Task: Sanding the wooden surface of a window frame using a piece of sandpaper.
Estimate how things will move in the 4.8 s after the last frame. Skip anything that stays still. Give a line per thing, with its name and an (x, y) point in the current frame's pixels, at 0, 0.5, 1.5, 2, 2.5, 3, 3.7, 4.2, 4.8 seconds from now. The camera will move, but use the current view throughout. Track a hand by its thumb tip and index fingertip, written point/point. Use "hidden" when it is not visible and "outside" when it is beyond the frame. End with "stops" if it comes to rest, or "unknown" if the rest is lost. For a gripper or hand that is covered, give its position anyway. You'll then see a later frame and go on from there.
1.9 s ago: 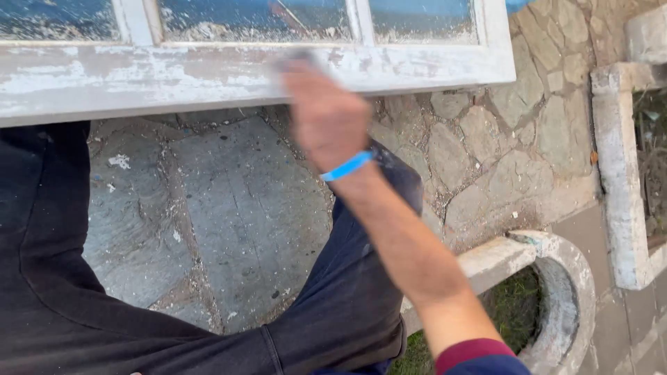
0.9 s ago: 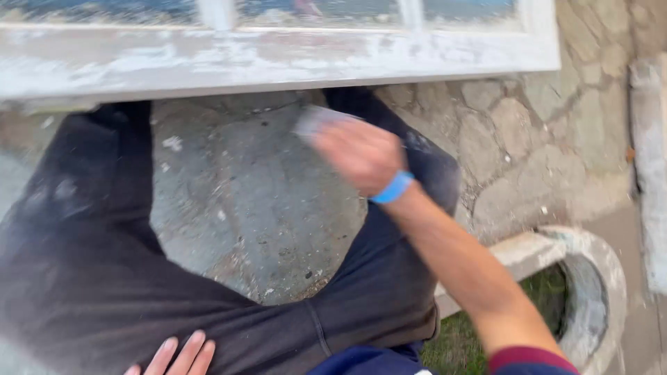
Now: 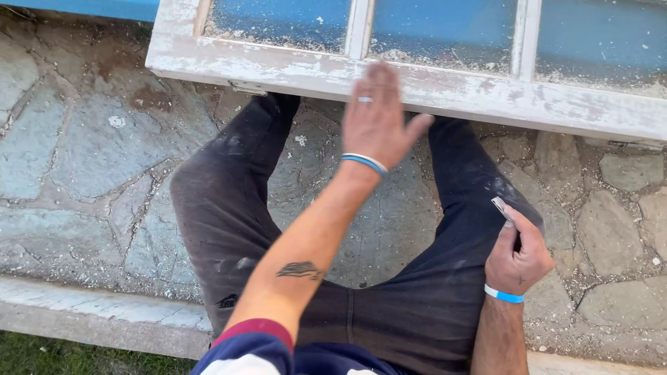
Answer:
small folded grey sandpaper: (502, 208) (537, 326) (509, 344) (510, 344) (526, 315) (557, 103) (533, 104) (510, 109) (522, 104)
left hand: (423, 112)/(383, 62) (619, 194)/(636, 132) (666, 168)/outside (585, 146)/(625, 111) (504, 144)/(537, 104) (321, 222)/(326, 205) (339, 225)/(346, 198) (339, 224)/(345, 198) (334, 220)/(341, 200)
right hand: (512, 220)/(509, 208) (558, 334)/(558, 328) (518, 350)/(515, 346) (521, 347)/(518, 347) (542, 319)/(539, 318) (556, 123)/(557, 112) (522, 118)/(534, 99) (518, 121)/(515, 97) (517, 120)/(526, 94)

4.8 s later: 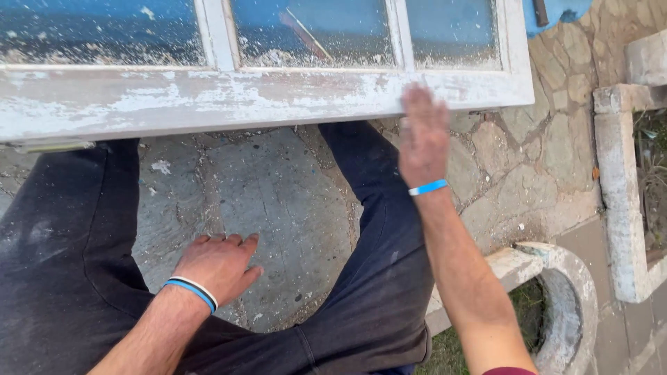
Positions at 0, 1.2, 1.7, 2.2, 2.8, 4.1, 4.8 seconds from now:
small folded grey sandpaper: (411, 98) (416, 94) (410, 92) (414, 104) (406, 114) (454, 85) (415, 98)
right hand: (411, 115)/(411, 87) (420, 114)/(410, 98) (398, 118)/(397, 91) (390, 128)/(396, 97) (389, 123)/(398, 95) (446, 103)/(440, 78) (419, 113)/(418, 96)

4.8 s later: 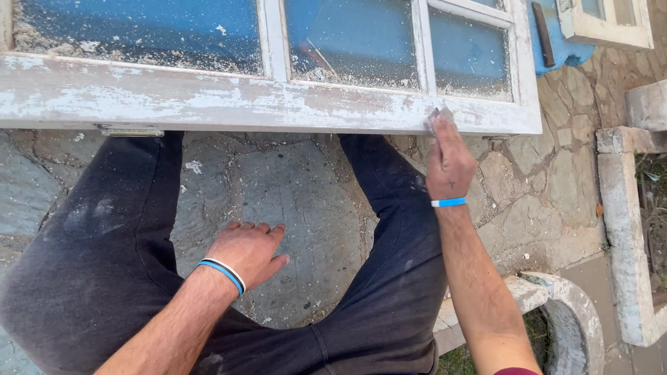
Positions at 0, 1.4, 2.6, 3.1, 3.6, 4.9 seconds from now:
small folded grey sandpaper: (438, 119) (423, 109) (451, 109) (481, 115) (483, 109) (464, 114)
right hand: (441, 132)/(441, 117) (432, 123)/(423, 114) (456, 118)/(456, 120) (476, 117)/(478, 121) (480, 113)/(480, 111) (455, 121)/(466, 103)

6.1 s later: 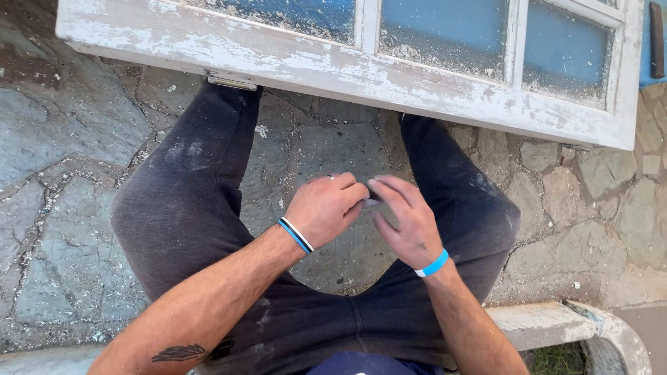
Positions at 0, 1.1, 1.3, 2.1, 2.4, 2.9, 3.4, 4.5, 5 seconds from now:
small folded grey sandpaper: (372, 197) (580, 108) (540, 109) (516, 128) (515, 125) (464, 123) (552, 116) (496, 96) (523, 91)
left hand: (358, 200)/(354, 198) (357, 210)/(348, 204) (358, 210)/(346, 206) (358, 213)/(345, 210) (358, 217)/(347, 211) (358, 219)/(348, 213) (356, 215)/(345, 210) stops
right hand: (376, 208)/(375, 180) (575, 102)/(575, 103) (543, 103)/(548, 108) (514, 145)/(515, 113) (509, 148)/(514, 109) (463, 130)/(468, 105) (549, 133)/(548, 111) (490, 116)/(491, 94) (523, 118)/(514, 96)

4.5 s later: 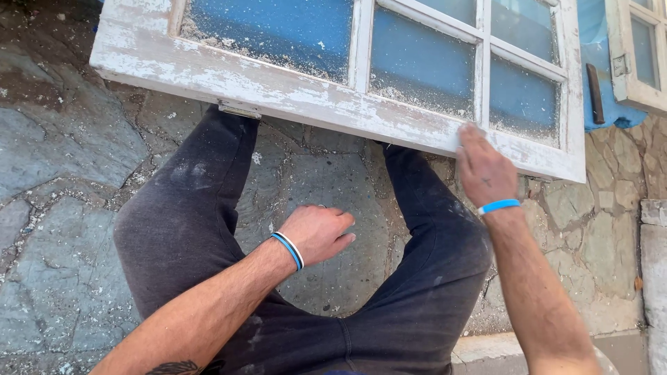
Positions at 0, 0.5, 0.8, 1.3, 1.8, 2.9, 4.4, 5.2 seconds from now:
small folded grey sandpaper: (470, 132) (492, 130) (463, 130) (490, 130) (465, 126) (472, 128) (480, 146) (408, 148)
right hand: (466, 149)/(466, 130) (493, 152)/(485, 134) (475, 151)/(467, 133) (489, 150)/(483, 137) (475, 147)/(468, 131) (477, 148)/(470, 133) (488, 173)/(483, 150) (410, 177)/(403, 158)

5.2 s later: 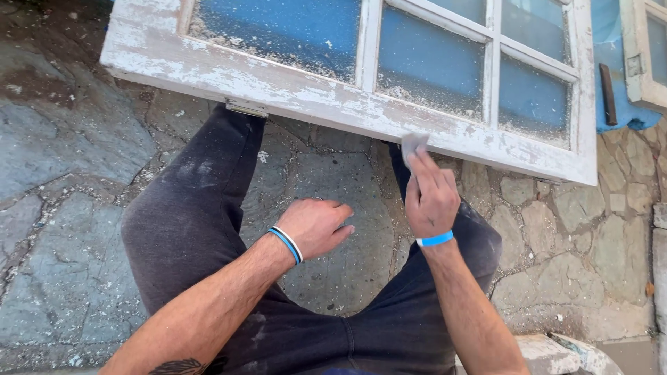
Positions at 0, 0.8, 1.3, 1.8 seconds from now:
small folded grey sandpaper: (414, 147) (361, 237) (356, 235) hidden
left hand: (350, 229)/(338, 220) (323, 166)/(280, 115) (331, 225)/(325, 213) (338, 227)/(333, 213)
right hand: (415, 176)/(408, 157) (362, 246)/(353, 233) (368, 243)/(362, 231) unknown

